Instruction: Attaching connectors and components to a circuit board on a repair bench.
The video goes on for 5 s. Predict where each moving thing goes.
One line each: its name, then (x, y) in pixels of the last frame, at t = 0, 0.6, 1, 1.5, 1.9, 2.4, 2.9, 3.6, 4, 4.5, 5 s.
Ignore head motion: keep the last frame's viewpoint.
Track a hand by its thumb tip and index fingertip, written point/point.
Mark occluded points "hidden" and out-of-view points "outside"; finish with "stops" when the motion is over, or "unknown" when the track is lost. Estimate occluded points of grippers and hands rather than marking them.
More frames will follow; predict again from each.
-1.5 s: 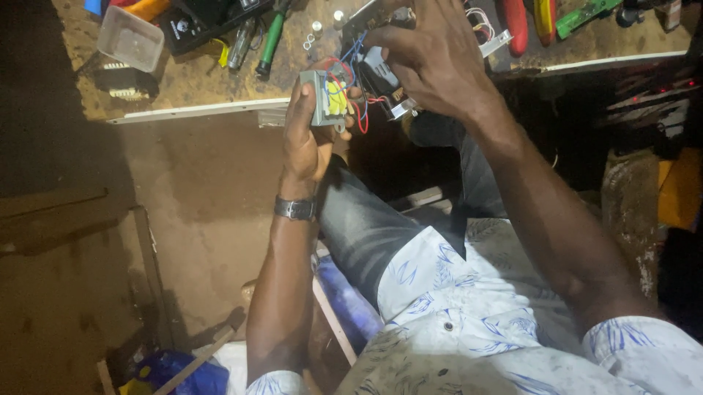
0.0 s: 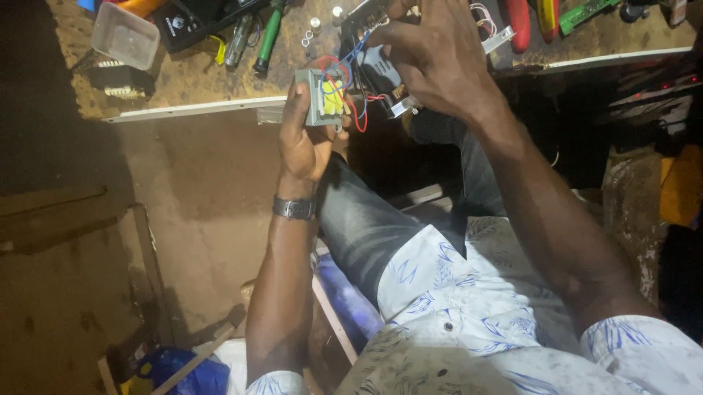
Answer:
open metal amplifier chassis with main board: (404, 49) (404, 49) (404, 49) (404, 49) (404, 49) (404, 49) (404, 49) (404, 49) (404, 49) (404, 49) (420, 41)
left hand: (302, 89)/(325, 63) (300, 86)/(325, 62) (300, 87)/(325, 61) (302, 86)/(324, 63) (301, 86)/(328, 62) (301, 86)/(328, 62) (303, 87)/(328, 62) (327, 99)/(330, 61) (318, 99)/(331, 64) (306, 88)/(335, 65) (309, 89)/(322, 61)
right hand: (394, 43)/(377, 38) (392, 47)/(382, 40) (389, 46)/(381, 40) (395, 48)/(382, 39) (380, 39)/(388, 38) (405, 38)/(390, 37) (405, 39)/(392, 40) (439, 7)/(433, 35) outside (497, 37)/(485, 30) (471, 63)/(478, 38)

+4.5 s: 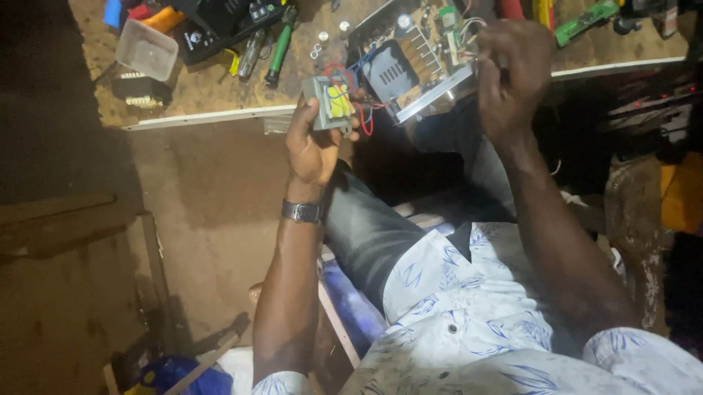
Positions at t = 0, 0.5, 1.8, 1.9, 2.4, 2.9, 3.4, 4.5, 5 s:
open metal amplifier chassis with main board: (418, 55) (421, 56) (415, 65) (414, 66) (417, 75) stops
small green circuit board with wires: (450, 35) (450, 35) (450, 35) (450, 35) (450, 35) (450, 35) (450, 35) (449, 72) (473, 73)
left hand: (314, 100)/(341, 79) (317, 101)/(329, 74) stops
right hand: (492, 52)/(480, 45) (469, 76)/(474, 53) (446, 102)/(451, 86) (447, 107)/(450, 93) (449, 117)/(448, 107) (442, 121)/(448, 105) (444, 123)/(444, 110) (436, 113)/(432, 93) (468, 88)/(463, 67)

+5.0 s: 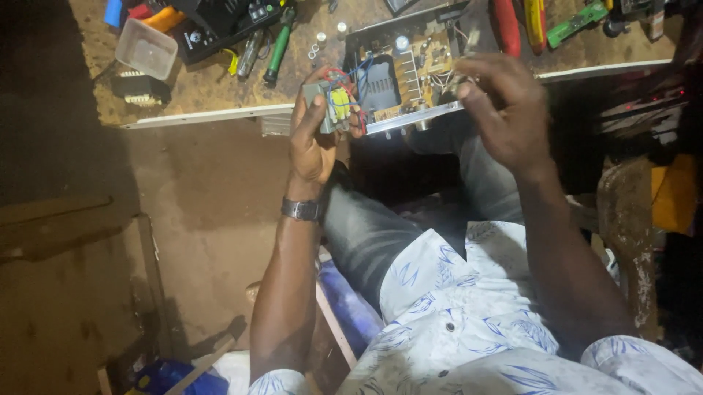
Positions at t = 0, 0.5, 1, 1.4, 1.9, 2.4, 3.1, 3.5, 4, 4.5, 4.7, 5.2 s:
small green circuit board with wires: (467, 72) (540, 45) (529, 53) (528, 58) (544, 59) (542, 58) (545, 60) (543, 61) (529, 64) (520, 69) (522, 67) (515, 67)
right hand: (462, 86)/(457, 67) (534, 61)/(555, 51) (527, 74)/(546, 59) (525, 76)/(550, 63) (545, 74)/(572, 58) (541, 71)/(563, 49) (544, 78)/(567, 46) (543, 77)/(568, 48) (530, 78)/(553, 51) (522, 82)/(543, 50) (524, 82)/(542, 51) (516, 95)/(534, 51)

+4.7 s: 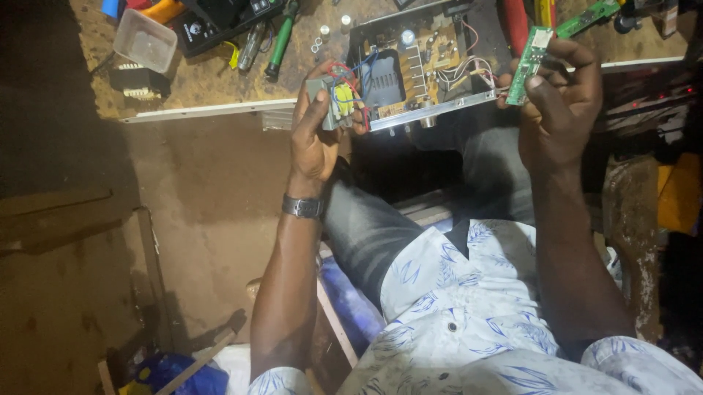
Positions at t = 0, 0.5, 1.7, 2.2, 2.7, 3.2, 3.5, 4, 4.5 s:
small green circuit board with wires: (529, 66) (522, 65) (502, 67) (503, 70) (515, 72) (480, 71) (461, 86) (444, 93) (439, 84)
left hand: (326, 93)/(333, 64) (325, 94)/(332, 65) (325, 95)/(332, 64) (326, 94)/(331, 65) (327, 94)/(332, 67) (327, 96)/(332, 66) (328, 97)/(333, 67) (349, 117)/(324, 57) (369, 123)/(295, 50)
right hand: (531, 80)/(550, 49) (523, 94)/(542, 49) (493, 102)/(528, 50) (495, 105)/(523, 57) (507, 96)/(528, 55) (503, 85)/(489, 64) (493, 74)/(473, 68) (468, 112)/(455, 92) (468, 103)/(453, 88)

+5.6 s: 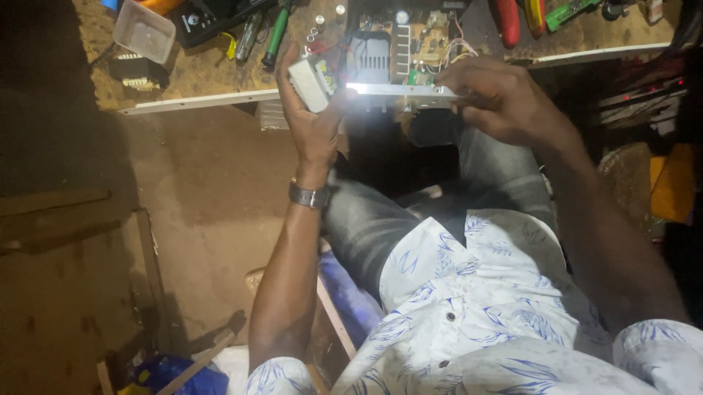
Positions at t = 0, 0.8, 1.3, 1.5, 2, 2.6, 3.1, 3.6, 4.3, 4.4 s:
small green circuit board with wires: (428, 77) (463, 64) (466, 64) (468, 59) (492, 35) (499, 34) (482, 44) (454, 68) (440, 86) (440, 87)
right hand: (459, 107)/(439, 84) (480, 70)/(474, 50) (481, 57)/(475, 53) (465, 82)/(470, 47) (505, 49)/(500, 16) (511, 36)/(503, 18) (493, 60)/(495, 30) (454, 91)/(462, 64) (456, 114)/(464, 88) (459, 109)/(467, 88)

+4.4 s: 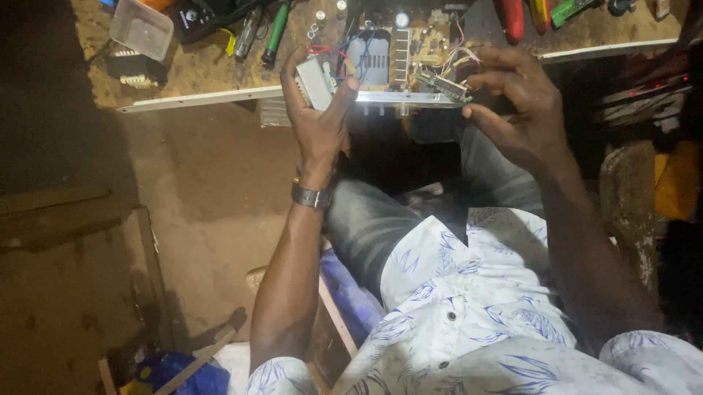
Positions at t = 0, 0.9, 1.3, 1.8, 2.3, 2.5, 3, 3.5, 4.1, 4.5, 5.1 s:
small green circuit board with wires: (442, 84) (467, 72) (496, 64) (454, 87) (450, 94) (451, 91) (493, 66) (494, 62) (486, 71) (470, 75) (447, 74)
right hand: (461, 107)/(469, 86) (492, 80)/(496, 71) (520, 77)/(516, 72) (485, 94)/(490, 85) (478, 98)/(483, 92) (480, 94)/(485, 84) (516, 72)/(510, 66) (517, 71)/(509, 66) (507, 76)/(500, 72) (495, 82)/(492, 75) (482, 78)/(480, 71)

